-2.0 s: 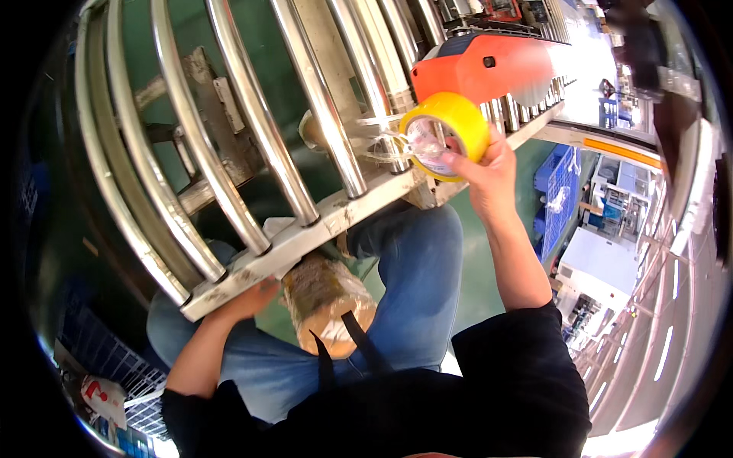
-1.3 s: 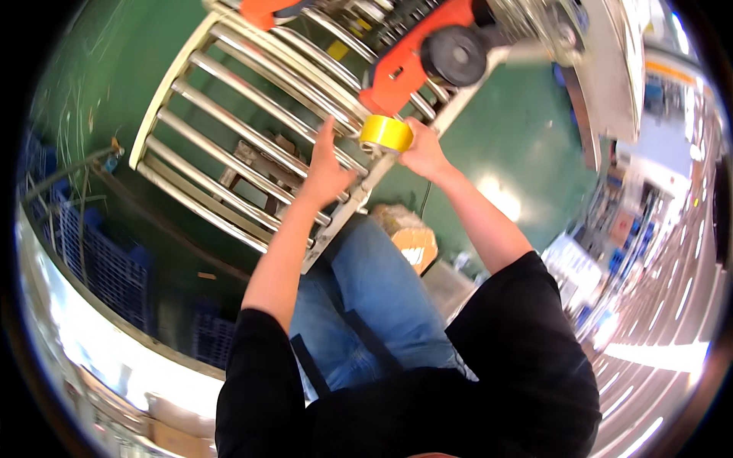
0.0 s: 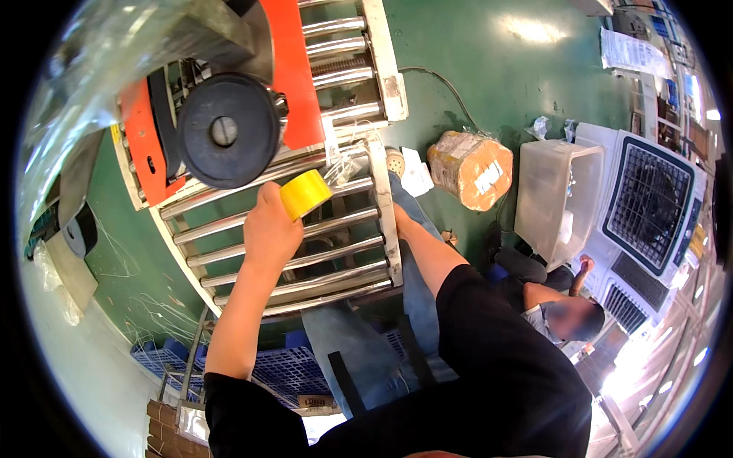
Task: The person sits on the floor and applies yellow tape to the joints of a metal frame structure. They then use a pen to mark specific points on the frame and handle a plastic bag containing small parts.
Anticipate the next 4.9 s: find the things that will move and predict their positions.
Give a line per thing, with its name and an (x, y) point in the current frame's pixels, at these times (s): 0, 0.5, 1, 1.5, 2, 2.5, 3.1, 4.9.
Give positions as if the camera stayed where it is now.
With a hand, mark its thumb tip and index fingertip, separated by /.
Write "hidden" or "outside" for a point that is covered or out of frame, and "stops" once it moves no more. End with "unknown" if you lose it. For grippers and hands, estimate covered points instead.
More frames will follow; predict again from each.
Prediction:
yellow tape roll: (305, 194) (302, 200) (220, 206) (147, 254) (138, 212) (144, 212) (154, 213) (220, 195)
left hand: (291, 215)/(278, 196) (288, 221)/(276, 198) (203, 224)/(195, 196) (138, 264)/(131, 248) (127, 218)/(126, 211) (134, 219)/(132, 213) (145, 220)/(142, 214) (222, 214)/(218, 192)
right hand: (382, 199)/(371, 206) (375, 144)/(362, 154) (375, 147)/(366, 159) (381, 140)/(371, 152) (392, 138)/(382, 149) (398, 139)/(388, 149) (405, 141)/(395, 150) (418, 183)/(415, 191)

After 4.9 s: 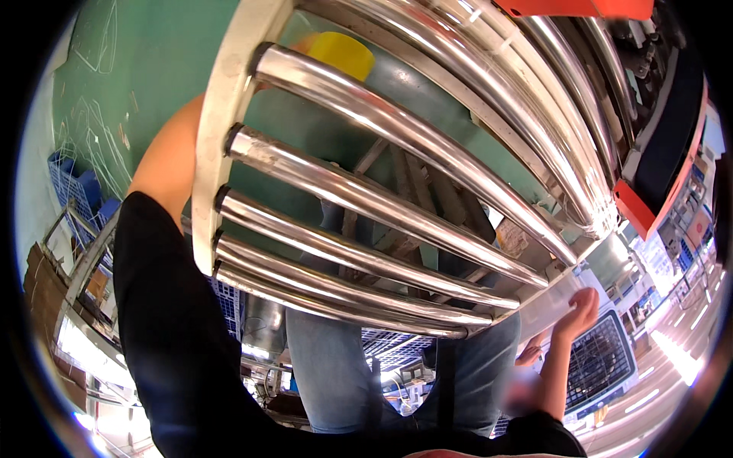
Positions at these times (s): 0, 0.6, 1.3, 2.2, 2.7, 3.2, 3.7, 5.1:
yellow tape roll: (339, 57) (352, 92) (396, 89) (414, 106) (428, 115) (428, 134) (428, 150) hidden
left hand: (317, 84)/(340, 51) (325, 82)/(348, 65) (339, 164)/(358, 156) (441, 201)/(412, 194) (432, 133)/(397, 108) (389, 151)/(381, 129) (444, 162)/(415, 138) (499, 218)/(478, 197)
right hand: (587, 290)/(575, 290) (369, 95)/(377, 84) (424, 119)/(413, 103) (434, 139)/(418, 118) (457, 143)/(437, 136) (528, 208)/(522, 200) (503, 180)/(490, 168) (464, 171)/(451, 152)

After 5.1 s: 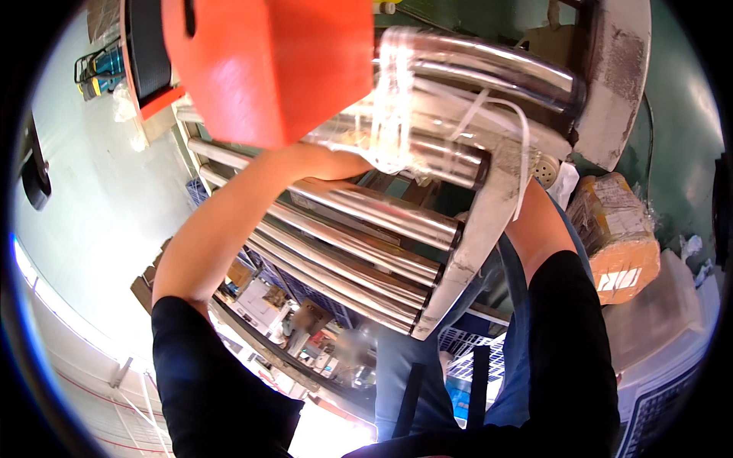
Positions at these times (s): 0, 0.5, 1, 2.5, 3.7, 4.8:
yellow tape roll: hidden (522, 139) (534, 169) (580, 206) (580, 199) (580, 199)
left hand: (366, 177)/(362, 159) (344, 321)/(355, 299) (466, 348)/(478, 325) (453, 199)/(426, 116) (289, 134)/(249, 109) (292, 79)/(317, 108)
right hand: (425, 137)/(410, 122) (519, 131)/(503, 104) (547, 155)/(525, 136) (603, 209)/(554, 163) (603, 200)/(558, 159) (603, 194)/(559, 158)

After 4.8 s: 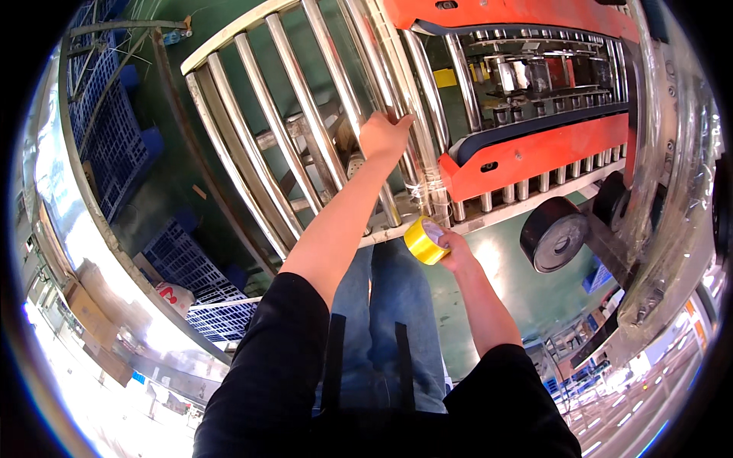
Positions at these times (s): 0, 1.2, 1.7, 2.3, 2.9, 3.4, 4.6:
left hand: (411, 119)/(391, 129) outside outside outside (369, 27)/(360, 36) (368, 15)/(359, 25) outside

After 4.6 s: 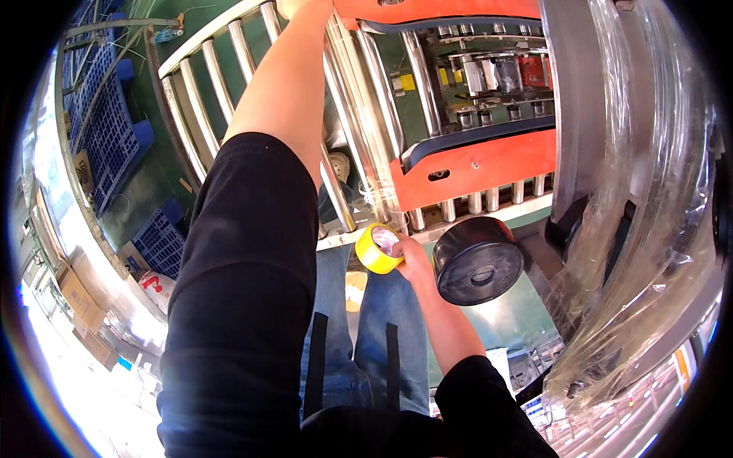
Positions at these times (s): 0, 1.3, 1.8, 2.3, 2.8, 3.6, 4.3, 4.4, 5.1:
left hand: outside outside (311, 12)/(314, 4) (327, 20)/(318, 14) (343, 43)/(324, 34) (315, 17)/(302, 14) (315, 6)/(311, 9) (302, 6)/(303, 9) (311, 7)/(317, 12)

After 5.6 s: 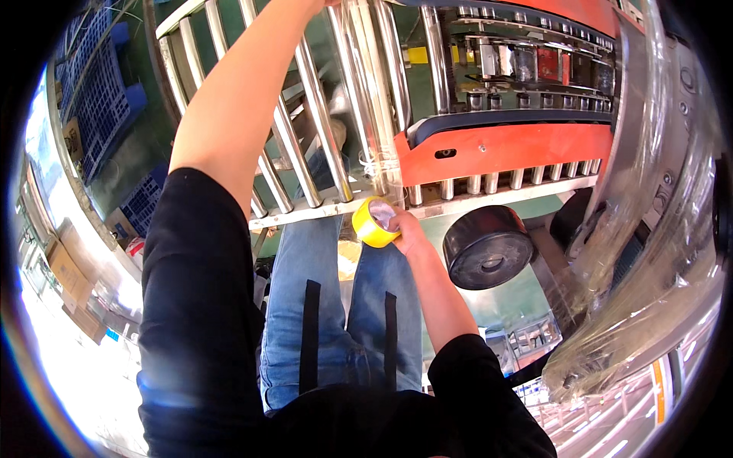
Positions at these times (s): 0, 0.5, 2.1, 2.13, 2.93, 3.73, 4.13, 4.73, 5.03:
left hand: outside (346, 17)/outside (369, 96)/(357, 93) (367, 96)/(356, 94) (374, 192)/(368, 185) (384, 179)/(395, 169) (383, 85)/(369, 54) (362, 53)/(361, 24) (364, 73)/(366, 65)

